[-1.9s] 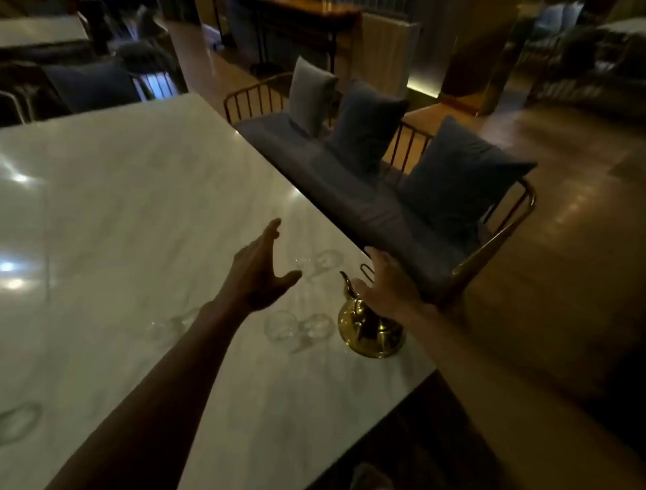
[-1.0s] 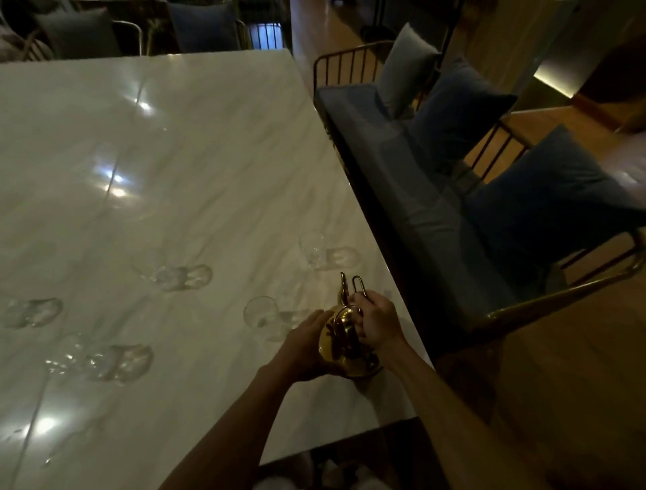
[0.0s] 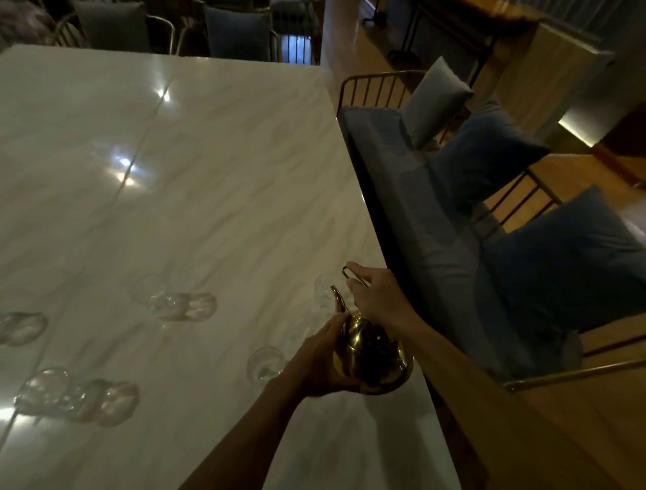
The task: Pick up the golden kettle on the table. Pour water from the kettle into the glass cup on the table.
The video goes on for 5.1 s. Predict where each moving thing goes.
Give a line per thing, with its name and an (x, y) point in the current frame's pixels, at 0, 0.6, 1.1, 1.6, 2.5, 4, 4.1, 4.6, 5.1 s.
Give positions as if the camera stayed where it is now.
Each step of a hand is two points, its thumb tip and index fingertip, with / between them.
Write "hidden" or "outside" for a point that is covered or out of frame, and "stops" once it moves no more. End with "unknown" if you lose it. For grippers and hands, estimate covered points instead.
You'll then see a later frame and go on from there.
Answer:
golden kettle: (371, 352) (382, 343) (395, 338) (399, 340) (400, 339) (393, 361) (393, 368) (372, 403) (354, 417)
left hand: (375, 385)/(360, 310) (380, 374)/(360, 306) (399, 371)/(373, 296) (399, 374)/(376, 297) (401, 374)/(377, 296) (391, 392)/(360, 317) (393, 398)/(358, 320) (372, 428)/(333, 348) (354, 432)/(322, 356)
right hand: (350, 276)/(348, 257) (352, 271)/(348, 253) (355, 266)/(350, 250) (353, 266)/(346, 252) (350, 267)/(344, 251) (352, 288)/(343, 266) (345, 297)/(334, 275) (299, 349)/(284, 328) (277, 361)/(264, 342)

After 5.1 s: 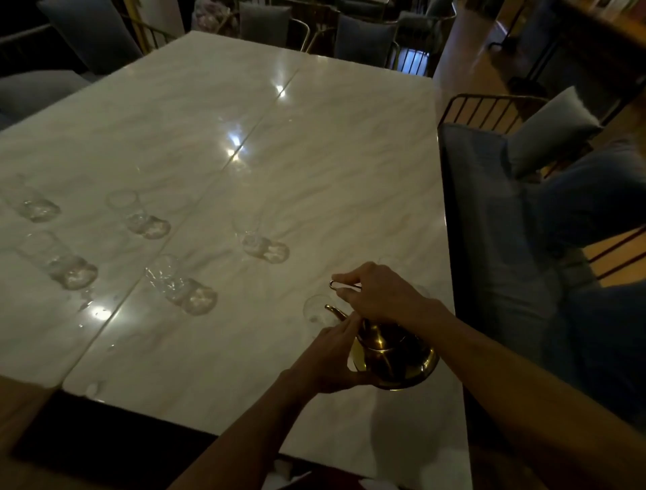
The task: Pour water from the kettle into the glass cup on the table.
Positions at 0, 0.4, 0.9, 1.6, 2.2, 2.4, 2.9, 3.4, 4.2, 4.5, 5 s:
golden kettle: (392, 350) (390, 359) (391, 359) (389, 362) (383, 371) (381, 374) (381, 379) (350, 366) (246, 260) (253, 250) (258, 240)
left hand: (383, 376)/(372, 307) (375, 385)/(372, 314) (373, 384)/(374, 315) (368, 386)/(372, 316) (362, 394)/(369, 320) (358, 394)/(367, 324) (361, 409)/(371, 327) (347, 410)/(334, 302) (241, 290)/(249, 223) (246, 277)/(253, 218) (252, 266)/(255, 213)
right hand: (338, 286)/(331, 273) (337, 291)/(332, 277) (337, 289)/(333, 276) (334, 291)/(331, 278) (331, 296)/(328, 280) (331, 296)/(329, 282) (343, 294)/(344, 276) (310, 277)/(319, 240) (215, 184)/(227, 170) (224, 182)/(235, 174) (226, 182)/(236, 173)

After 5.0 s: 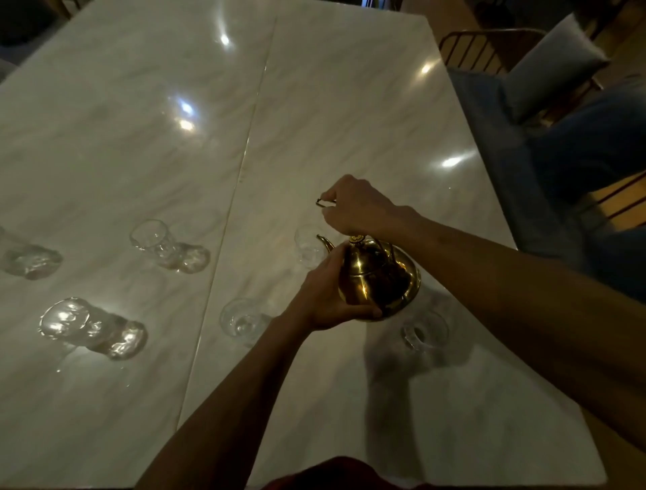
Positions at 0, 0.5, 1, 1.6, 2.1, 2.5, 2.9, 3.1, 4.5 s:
golden kettle: (376, 277) (378, 277) (379, 278) (379, 279) (374, 287) (364, 308) (343, 337) (333, 343) (332, 351)
left hand: (381, 311)/(354, 239) (380, 312)/(357, 242) (380, 313)/(358, 242) (383, 314)/(355, 243) (374, 320)/(355, 246) (370, 342)/(337, 264) (356, 370)/(301, 294) (344, 374)/(291, 303) (338, 389)/(289, 311)
right hand: (323, 210)/(322, 193) (323, 213)/(321, 197) (324, 213)/(322, 197) (327, 214)/(326, 198) (332, 211)/(332, 191) (306, 239)/(298, 212) (262, 288)/(246, 264) (246, 303)/(230, 278) (235, 314)/(232, 288)

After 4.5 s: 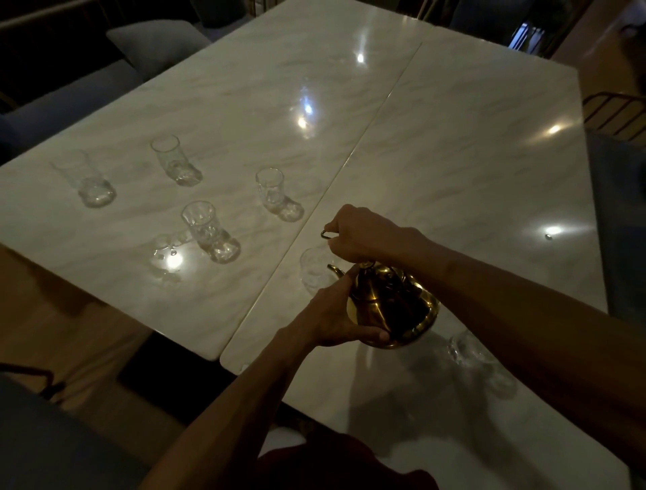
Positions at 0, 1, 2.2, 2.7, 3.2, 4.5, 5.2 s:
golden kettle: (392, 303) (394, 311) (341, 234) (290, 190) (281, 191) (289, 188) (289, 188)
left hand: (387, 335)/(365, 262) (384, 343)/(369, 265) (341, 260)/(337, 187) (290, 214)/(297, 161) (281, 211)/(288, 169) (283, 206)/(288, 166) (284, 204)/(288, 164)
right hand: (329, 239)/(330, 224) (334, 241)/(334, 223) (306, 147)/(310, 115) (262, 112)/(268, 98) (251, 126)/(260, 119) (258, 134)/(266, 133) (257, 132)/(267, 128)

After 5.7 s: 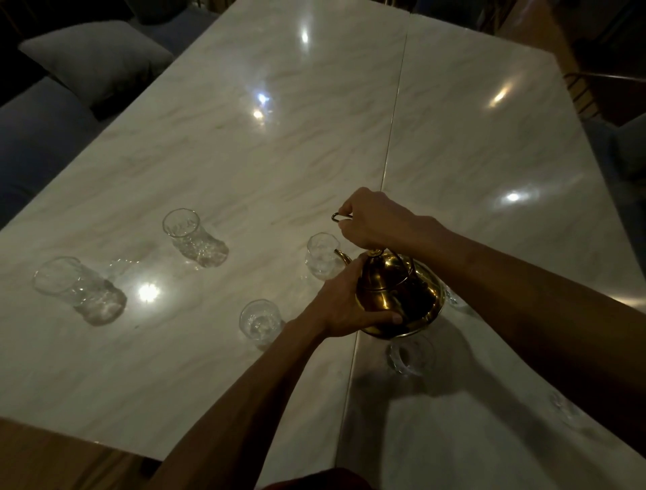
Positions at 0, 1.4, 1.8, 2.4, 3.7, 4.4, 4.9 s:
golden kettle: (398, 292) (395, 302) (382, 318) (359, 352) (359, 349) (363, 346) (357, 350)
left hand: (396, 314)/(374, 251) (396, 330)/(377, 258) (387, 345)/(357, 270) (354, 369)/(316, 308) (349, 369)/(314, 310) (351, 367)/(314, 307) (342, 372)/(310, 309)
right hand: (343, 224)/(343, 211) (358, 220)/(354, 202) (335, 242)/(331, 209) (270, 309)/(258, 284) (260, 312)/(256, 288) (259, 308)/(258, 282) (256, 307)/(254, 284)

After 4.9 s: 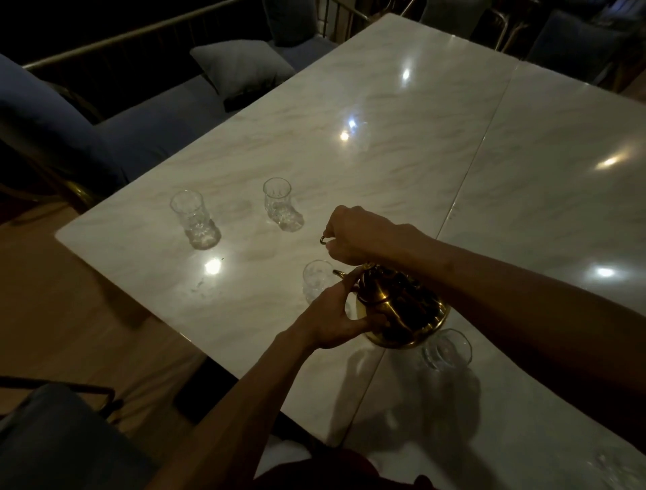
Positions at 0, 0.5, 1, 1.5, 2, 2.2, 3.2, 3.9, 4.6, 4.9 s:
golden kettle: (401, 304) (402, 319) (393, 294) (319, 213) (299, 198) (300, 194) (303, 188) stops
left hand: (385, 316)/(367, 266) (405, 345)/(388, 272) (388, 342)/(376, 232) (314, 253)/(317, 171) (290, 232)/(300, 169) (291, 228)/(298, 168) (293, 220)/(296, 163) (288, 216)/(290, 157) stops
right hand: (330, 242)/(331, 229) (355, 236)/(352, 221) (356, 202)/(364, 176) (282, 128)/(291, 114) (263, 127)/(274, 124) (265, 129)/(275, 126) (266, 131)/(273, 125) stops

